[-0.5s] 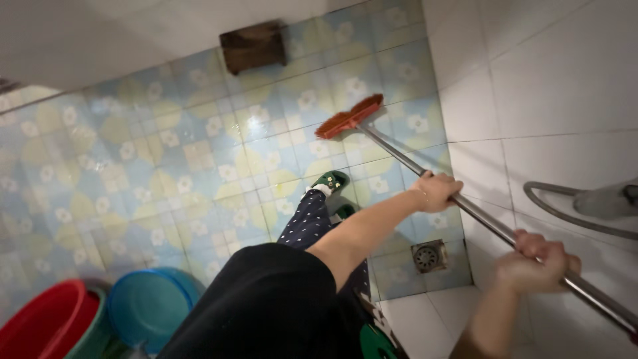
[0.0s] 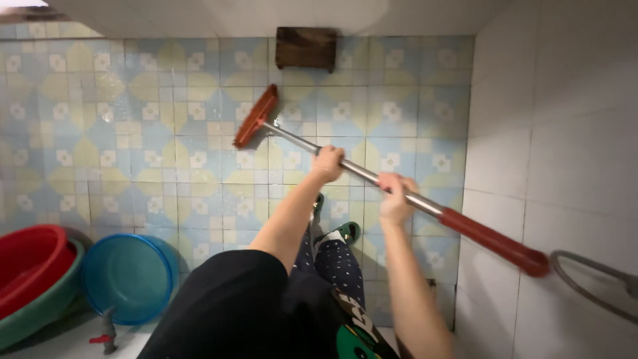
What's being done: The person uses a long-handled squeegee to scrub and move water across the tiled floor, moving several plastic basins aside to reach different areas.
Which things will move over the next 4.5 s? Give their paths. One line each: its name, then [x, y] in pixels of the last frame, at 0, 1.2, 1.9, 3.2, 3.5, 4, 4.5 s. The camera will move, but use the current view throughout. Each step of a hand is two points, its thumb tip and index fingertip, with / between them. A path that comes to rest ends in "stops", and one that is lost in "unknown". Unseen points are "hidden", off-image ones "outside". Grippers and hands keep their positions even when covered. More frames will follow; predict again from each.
long-handled red squeegee broom with metal pole: [313, 149] [356, 140] [354, 156] [389, 193] [317, 215] [358, 211] [369, 209]
left hand: [343, 166]/[343, 160] [409, 161]/[403, 158] [411, 170]/[407, 159] [449, 205]/[442, 200] [366, 219]/[360, 216] [414, 215]/[407, 208] [397, 204]/[392, 195]
right hand: [392, 176]/[390, 185] [477, 163]/[477, 188] [473, 156]/[479, 183] [528, 228]/[534, 245] [421, 219]/[429, 226] [451, 237]/[463, 261] [370, 200]/[369, 209]

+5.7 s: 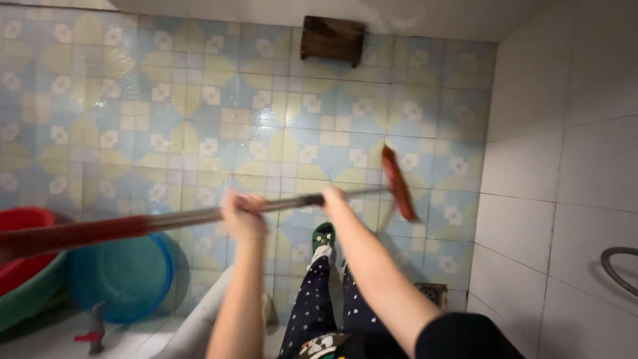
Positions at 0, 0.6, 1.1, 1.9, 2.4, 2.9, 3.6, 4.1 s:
long-handled red squeegee broom with metal pole: [311, 199] [268, 168] [305, 185] [350, 211] [272, 174] [322, 186] [295, 192] [421, 162]
left hand: [227, 191]/[241, 208] [190, 186]/[208, 202] [253, 179]/[258, 199] [299, 199]/[301, 212] [240, 169]/[244, 186] [387, 158]/[382, 142] [358, 189]/[352, 182] [488, 176]/[482, 168]
right hand: [331, 190]/[332, 190] [276, 157]/[279, 157] [313, 174]/[314, 176] [357, 197]/[359, 197] [273, 156]/[275, 160] [409, 197]/[388, 142] [448, 185]/[455, 210] outside

